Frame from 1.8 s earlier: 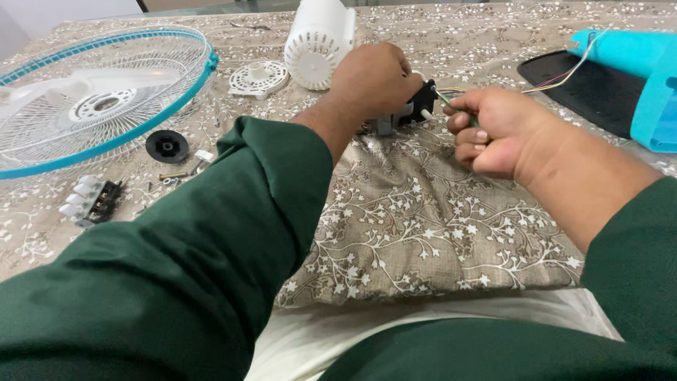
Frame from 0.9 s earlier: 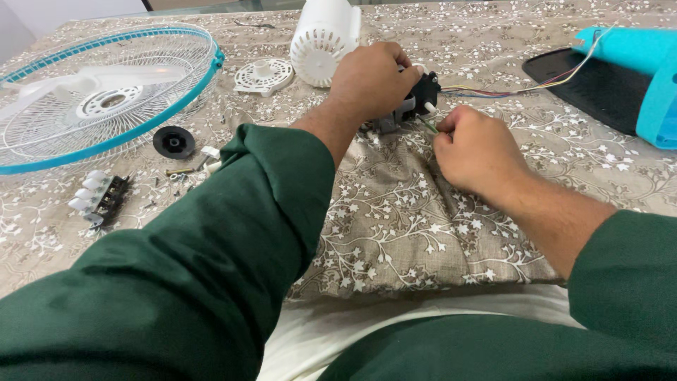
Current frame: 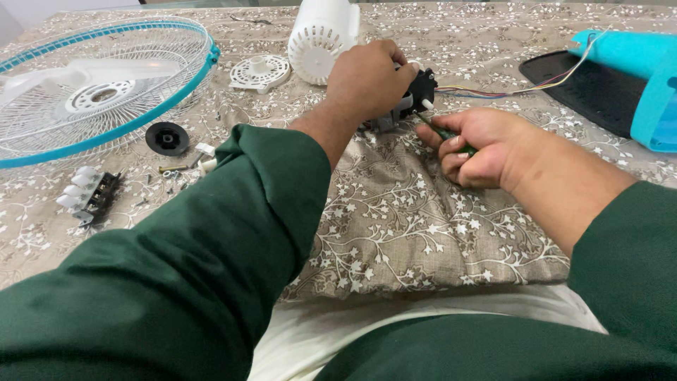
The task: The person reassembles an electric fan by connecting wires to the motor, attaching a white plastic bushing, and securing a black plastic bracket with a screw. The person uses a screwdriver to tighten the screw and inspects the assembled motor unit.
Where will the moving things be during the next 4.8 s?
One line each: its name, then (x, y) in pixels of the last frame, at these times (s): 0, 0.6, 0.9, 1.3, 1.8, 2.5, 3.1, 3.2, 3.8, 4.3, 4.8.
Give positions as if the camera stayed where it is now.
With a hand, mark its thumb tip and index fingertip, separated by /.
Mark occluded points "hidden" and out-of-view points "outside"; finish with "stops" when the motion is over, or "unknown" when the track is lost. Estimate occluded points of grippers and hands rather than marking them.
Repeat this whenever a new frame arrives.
green-handled screwdriver: (446, 135) (443, 135) (448, 143) (451, 155) (421, 122) (416, 110) (417, 114) (419, 114) (412, 148) (453, 161) (467, 179)
left hand: (412, 68)/(397, 67) (414, 70)/(397, 68) (411, 69)/(397, 67) (412, 68)/(398, 67) (412, 69)/(398, 68) (411, 72)/(396, 70) (412, 72)/(399, 70) (413, 72)/(399, 71) (409, 71)/(397, 69) (416, 78)/(398, 62) (423, 130)/(411, 123)
right hand: (439, 121)/(434, 124) (433, 114)/(432, 126) (431, 121)/(432, 128) (423, 115)/(426, 135) (413, 131)/(411, 115) (413, 122)/(419, 110) (417, 124)/(419, 115) (419, 125)/(421, 114) (413, 161)/(410, 126) (443, 178)/(439, 153) (443, 186)/(447, 147)

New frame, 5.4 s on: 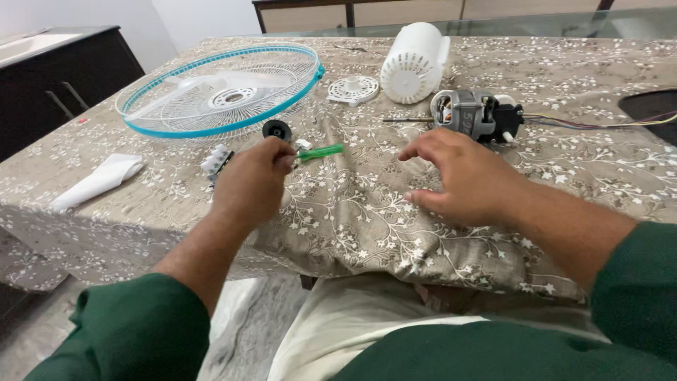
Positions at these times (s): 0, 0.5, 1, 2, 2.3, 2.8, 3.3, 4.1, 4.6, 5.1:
green-handled screwdriver: (315, 153) (286, 180) stops
fan motor with wires: (474, 115) (474, 115) (472, 113) (561, 64) (596, 59) (609, 87) (599, 81) (631, 70) (568, 113) (535, 118)
left hand: (293, 159)/(291, 159) (296, 151)/(283, 145) (451, 118)/(419, 125) unknown
right hand: (411, 199)/(402, 155) (426, 177)/(430, 159) (489, 173)/(494, 161) (540, 61)/(572, 30) (664, 2)/(589, 12) (666, 39)/(602, 51) outside/(582, 52) (676, 9)/(572, 56) (604, 63)/(557, 86) (560, 126)/(527, 138)

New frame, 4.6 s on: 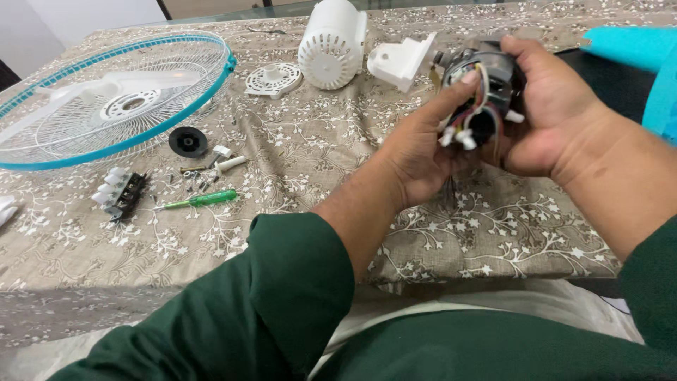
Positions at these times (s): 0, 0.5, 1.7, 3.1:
fan motor with wires: (481, 90) (452, 98) (484, 79) (528, 72)
white vented motor cover: (332, 44) (332, 44) (332, 44) (379, 46)
left hand: (464, 82)/(483, 100) (464, 93)/(469, 104) (493, 77)/(445, 58) (343, 21)/(337, 39)
right hand: (506, 37)/(468, 64) (473, 106)/(448, 120) (537, 39)/(490, 89) (592, 48)/(508, 69)

